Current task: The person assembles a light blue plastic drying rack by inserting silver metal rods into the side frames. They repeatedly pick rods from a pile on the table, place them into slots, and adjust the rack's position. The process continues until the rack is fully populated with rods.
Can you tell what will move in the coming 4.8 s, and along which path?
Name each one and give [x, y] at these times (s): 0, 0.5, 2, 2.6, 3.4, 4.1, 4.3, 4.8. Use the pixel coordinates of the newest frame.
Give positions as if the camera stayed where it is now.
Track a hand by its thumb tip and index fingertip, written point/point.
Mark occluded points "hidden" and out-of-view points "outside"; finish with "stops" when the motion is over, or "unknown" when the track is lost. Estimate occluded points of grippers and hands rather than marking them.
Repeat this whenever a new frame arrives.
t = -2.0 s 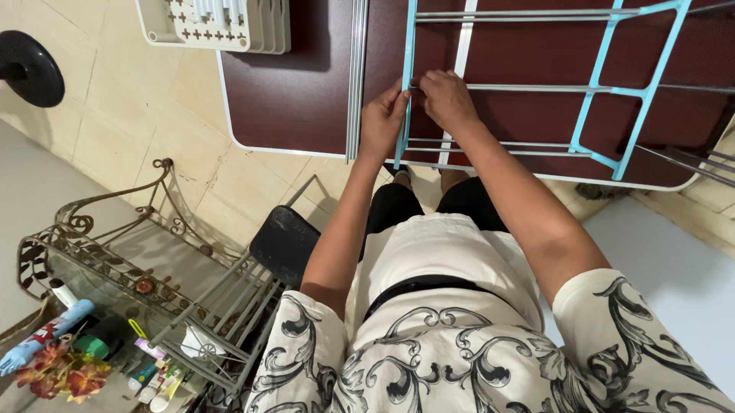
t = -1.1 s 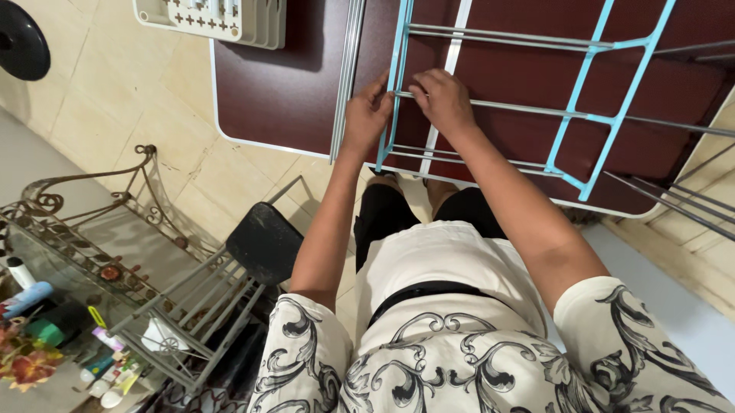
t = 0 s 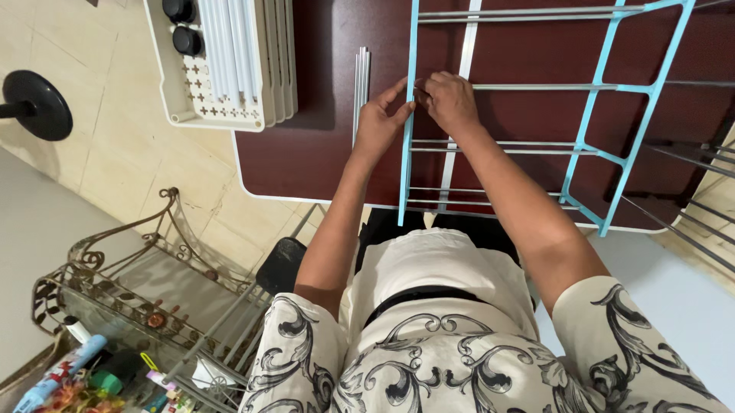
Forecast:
light blue plastic rack: [528, 98] [528, 104] [532, 92] [534, 94] [528, 84] [498, 112] stops
left hand: [414, 105]/[409, 76] [412, 105]/[412, 79] [428, 29]/[417, 10] [424, 33]/[413, 15] [418, 52]/[403, 11] [445, 171]/[451, 142] [463, 187]/[469, 161] [509, 208]/[519, 184]
right hand: [426, 96]/[421, 89] [417, 92]/[419, 88] [428, 1]/outside [423, 3]/outside [465, 39]/[465, 16] [505, 165]/[504, 150] [516, 189]/[517, 175] [579, 233]/[579, 219]

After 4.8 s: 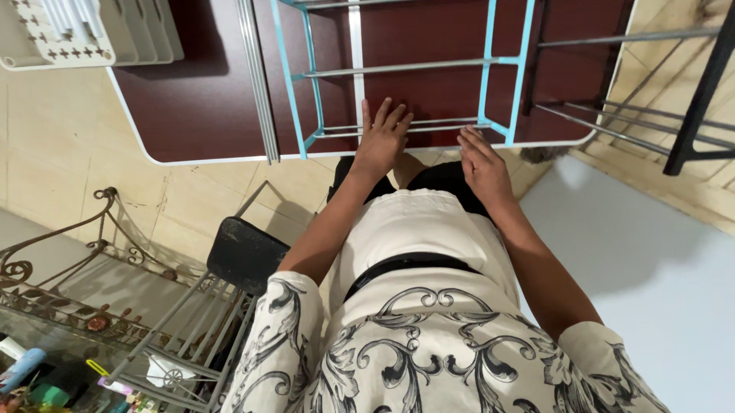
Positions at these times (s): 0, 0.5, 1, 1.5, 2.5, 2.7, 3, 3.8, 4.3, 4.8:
light blue plastic rack: [404, 67] [418, 63] [441, 59] [444, 64] [444, 63] [442, 64] [441, 63] [408, 79] [390, 87] [386, 90]
silver metal rod: [408, 130] [423, 125] [448, 114] [451, 117] [444, 121] [443, 122] [442, 119] [408, 129] [393, 133] [374, 138]
left hand: [403, 139]/[408, 113] [471, 133]/[478, 112] [536, 110]/[537, 104] [552, 109]/[541, 110] [524, 118]/[530, 113] [518, 120]/[526, 115] [502, 119]/[515, 105] [377, 135]/[373, 124] [343, 140]/[343, 134] [333, 145]/[333, 129]
right hand: [462, 149]/[460, 135] [526, 142]/[533, 142] [556, 108]/[559, 99] [560, 111]/[561, 104] [557, 116]/[562, 119] [556, 116]/[564, 108] [549, 113]/[552, 112] [470, 130]/[470, 118] [451, 133]/[457, 129] [379, 142]/[384, 137]

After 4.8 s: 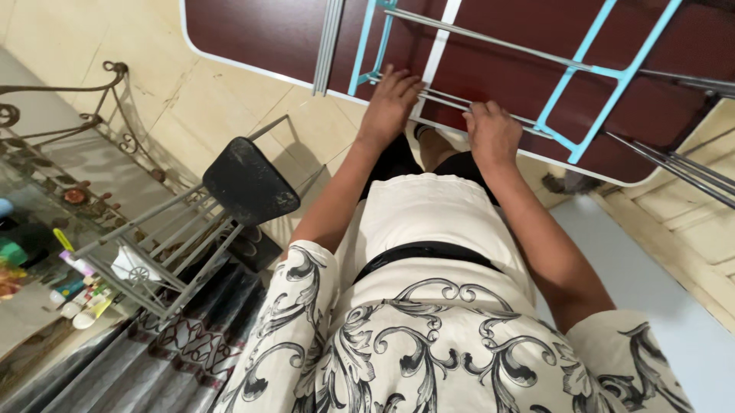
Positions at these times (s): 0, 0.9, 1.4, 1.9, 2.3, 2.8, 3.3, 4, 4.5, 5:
light blue plastic rack: [494, 57] [553, 77] [567, 89] [572, 91] [570, 87] [608, 45] stops
silver metal rod: [454, 106] [514, 124] [530, 129] [535, 130] [526, 130] [550, 145] [508, 104] [457, 94] [433, 73] [390, 4]
left hand: [416, 99]/[424, 81] [412, 109]/[414, 87] [420, 111]/[421, 96] [424, 113]/[424, 94] [431, 112]/[433, 77] [434, 109]/[448, 102] [382, 71]/[386, 63] [428, 98]/[434, 79] [400, 84]/[401, 71] [363, 61]/[359, 49]
right hand: [466, 114]/[473, 110] [433, 104]/[439, 94] [434, 108]/[431, 98] [439, 110]/[437, 102] [442, 109]/[445, 99] [458, 119]/[466, 107] [558, 127]/[568, 115] [536, 90]/[538, 78] [504, 45]/[506, 38] outside

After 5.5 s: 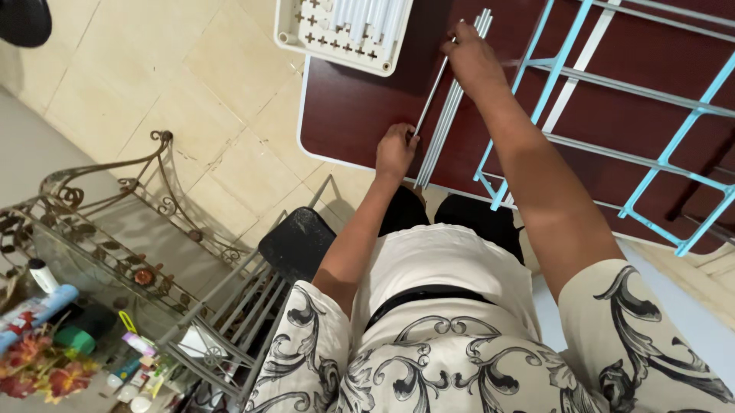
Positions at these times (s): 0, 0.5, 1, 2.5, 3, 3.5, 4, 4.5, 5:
light blue plastic rack: [626, 103] [626, 103] [626, 103] [626, 103] [626, 103] [626, 103] [579, 101] [589, 95] [591, 97]
silver metal rod: [432, 94] [427, 93] [425, 88] [358, 81] stops
silver metal rod: [609, 155] [609, 155] [609, 155] [609, 155] [609, 155] [609, 155] [546, 122] [557, 125] [562, 121]
left hand: [416, 137]/[410, 131] [417, 128]/[412, 120] [416, 127]/[408, 116] [421, 149]/[415, 128] [450, 164]/[460, 140] [543, 153]/[562, 132] [608, 139]/[613, 130] [630, 141]/[620, 135] [636, 142]/[623, 138]
right hand: [446, 48]/[452, 38] [447, 60]/[435, 45] [458, 58]/[434, 35] [465, 146]/[463, 126] [506, 180]/[510, 161] [648, 187]/[682, 164] [643, 154]/[655, 138] [655, 155]/[657, 139] [658, 155]/[662, 139]

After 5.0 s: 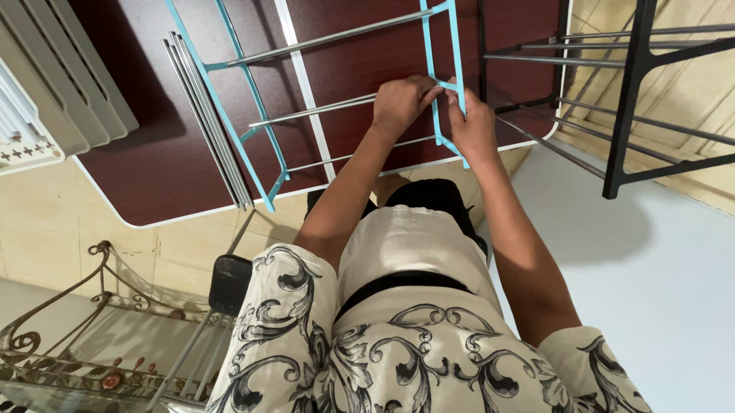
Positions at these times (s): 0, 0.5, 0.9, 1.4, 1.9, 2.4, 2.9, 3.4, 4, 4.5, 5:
light blue plastic rack: [342, 75] [313, 100] stops
silver metal rod: [342, 106] [337, 106] [329, 116] [335, 125] [315, 149] [282, 162] [227, 169] [215, 165] [234, 133] [236, 128] [232, 125]
left hand: [439, 90]/[431, 89] [416, 101]/[426, 78] [407, 118]/[411, 110] [318, 151]/[330, 124] [282, 181]/[288, 159] [225, 204]/[223, 185] [151, 232]/[140, 222] [164, 233]/[153, 225] [221, 195]/[216, 191] [222, 189]/[214, 183] [215, 187]/[208, 182]
right hand: [451, 98]/[451, 80] [443, 103]/[469, 61] [427, 115]/[422, 108] [438, 122]/[433, 118] [392, 157]/[387, 151] [319, 173]/[305, 170] [229, 168]/[222, 175] [187, 154]/[180, 154] [191, 125]/[190, 125] [193, 120]/[192, 118] [192, 120]/[187, 116]

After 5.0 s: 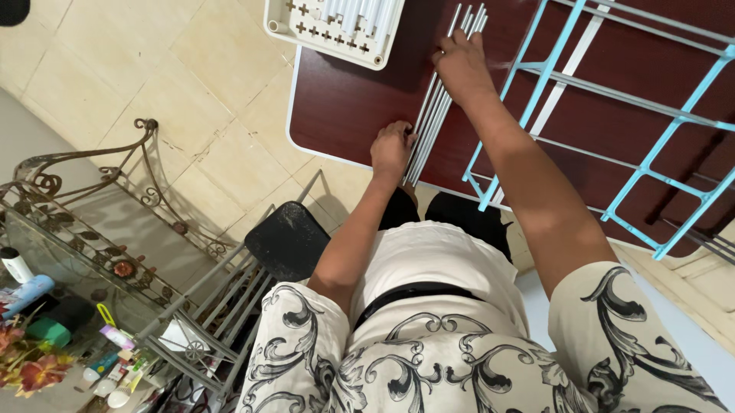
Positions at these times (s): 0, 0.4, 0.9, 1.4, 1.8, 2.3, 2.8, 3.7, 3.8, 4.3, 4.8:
light blue plastic rack: [620, 109] [620, 109] [620, 109] [620, 109] [620, 109] [620, 109] [618, 50] [607, 54] [604, 56] [594, 58] [587, 63]
silver metal rod: [432, 83] [420, 76] [389, 59] stops
silver metal rod: [632, 99] [632, 99] [632, 99] [632, 99] [632, 99] [632, 99] [590, 43] [600, 44] [596, 44] [596, 46] [598, 53]
left hand: [413, 135]/[407, 127] [410, 129]/[406, 120] [421, 111]/[417, 86] [465, 93]/[470, 65] [512, 96]/[527, 68] [586, 73]/[603, 50] [649, 67]/[660, 52] [692, 68]/[677, 64] [689, 70]/[670, 66] [680, 73]/[672, 68] [647, 69]/[662, 61]
right hand: [444, 65]/[437, 58] [427, 71]/[427, 55] [468, 98]/[476, 77] [570, 113]/[584, 96] [645, 119]/[662, 104] [720, 86]/outside [708, 76]/[717, 60] [723, 75]/[728, 58] [724, 75]/[730, 58] [729, 71]/[732, 57] [727, 77]/outside

